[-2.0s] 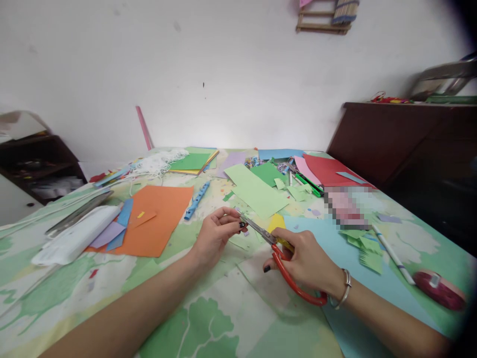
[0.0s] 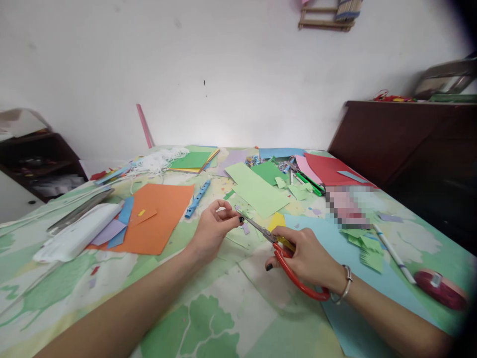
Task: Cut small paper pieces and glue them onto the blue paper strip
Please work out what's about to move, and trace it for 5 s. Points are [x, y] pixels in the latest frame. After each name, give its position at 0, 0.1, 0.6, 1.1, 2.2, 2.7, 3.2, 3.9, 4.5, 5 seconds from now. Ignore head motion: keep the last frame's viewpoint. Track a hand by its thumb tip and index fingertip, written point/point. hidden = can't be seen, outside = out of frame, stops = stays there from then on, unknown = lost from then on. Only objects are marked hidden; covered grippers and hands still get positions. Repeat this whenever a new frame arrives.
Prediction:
left hand: [244, 218]/[231, 211] [244, 219]/[231, 211] [241, 222]/[225, 213] [242, 222]/[228, 217] [244, 223]/[232, 219] [242, 223]/[228, 220] [241, 224]/[224, 222] [240, 226]/[223, 224] stops
right hand: [269, 258]/[277, 251] [269, 258]/[277, 251] [268, 262]/[276, 250] [270, 260]/[279, 255] [268, 260]/[273, 255] [265, 262]/[273, 257] [265, 265]/[273, 259] [266, 267]/[276, 261] stops

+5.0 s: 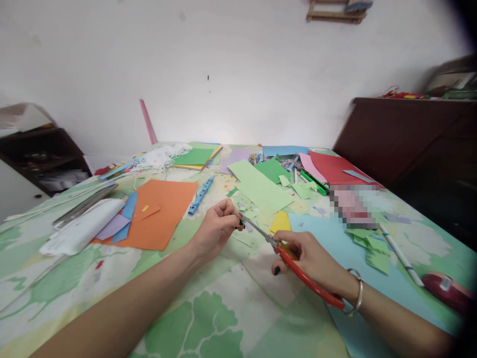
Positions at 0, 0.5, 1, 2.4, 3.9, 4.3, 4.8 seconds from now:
scissors with red and yellow handles: [283, 251] [289, 249] [297, 220] [311, 228] stops
small green paper piece: [242, 218] [243, 223] [252, 225] [264, 245] [272, 216] [267, 213] [267, 213]
left hand: [241, 224]/[227, 218] [241, 228]/[233, 217] [249, 229]/[255, 212] [269, 250]/[268, 248] [236, 225]/[244, 216] [226, 214]/[234, 212] [237, 207]/[243, 207]
right hand: [271, 267]/[284, 261] [278, 267]/[291, 259] [299, 231]/[294, 220] [265, 245]/[265, 247] [269, 214]/[269, 216] [266, 212]/[266, 208] [266, 213]/[268, 209]

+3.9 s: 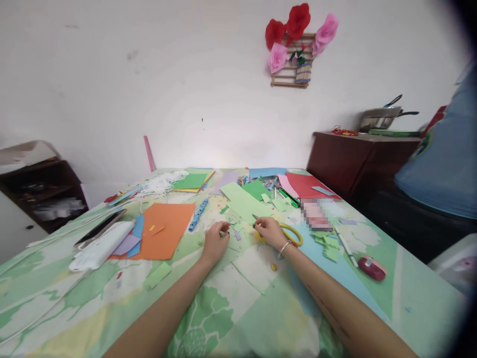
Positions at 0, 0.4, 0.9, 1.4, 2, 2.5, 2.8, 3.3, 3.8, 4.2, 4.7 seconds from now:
scissors with red and yellow handles: [279, 230] [279, 230] [279, 230] [279, 230] [273, 230] [262, 226] [257, 237] [255, 238] stops
left hand: [228, 235]/[233, 227] [220, 227]/[226, 225] [229, 221]/[233, 221] [230, 224]/[232, 222] [237, 226]/[236, 226] [237, 222]/[237, 221] [240, 225]/[243, 225] [240, 224]/[241, 223] [240, 225]/[243, 224] [240, 226]/[242, 226] [237, 227]/[240, 226]
right hand: [253, 225]/[253, 226] [251, 224]/[252, 221] [252, 225]/[253, 221] [276, 227]/[275, 226] [281, 239]/[280, 221] [257, 239]/[261, 230] [253, 253]/[256, 241] [250, 253]/[256, 242] [250, 255]/[255, 244] stops

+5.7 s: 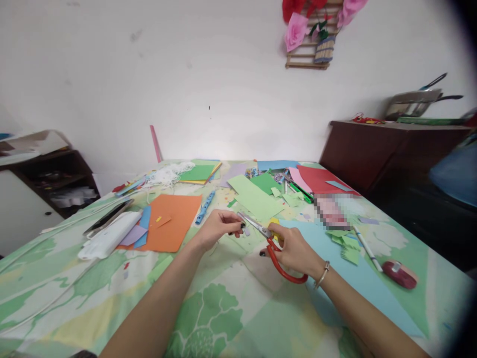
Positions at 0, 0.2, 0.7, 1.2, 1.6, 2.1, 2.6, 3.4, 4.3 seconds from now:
scissors with red and yellow handles: [273, 241] [278, 232] [269, 242] [269, 241] [269, 241] [268, 244] [268, 244] [274, 232] [280, 228]
small light green paper piece: [244, 223] [245, 217] [245, 214] [246, 215] [245, 215] [240, 217] [239, 219] [259, 235] [265, 234]
left hand: [243, 226]/[245, 226] [243, 217]/[244, 216] [247, 218]/[244, 213] [248, 218]/[245, 216] [248, 218]/[244, 216] [242, 219]/[239, 204] [241, 221]/[237, 207] [259, 241]/[256, 231] [268, 236]/[266, 239]
right hand: [266, 248]/[272, 242] [270, 243]/[279, 238] [265, 250]/[267, 242] [264, 249]/[267, 240] [261, 247]/[266, 241] [259, 251]/[266, 244] [259, 253]/[264, 246] [266, 242]/[269, 231] [268, 233]/[275, 225]

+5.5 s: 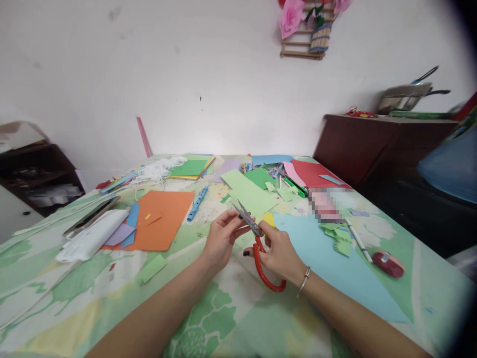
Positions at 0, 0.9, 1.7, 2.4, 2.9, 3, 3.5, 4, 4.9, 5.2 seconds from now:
small light green paper piece: [245, 217] [239, 212] stops

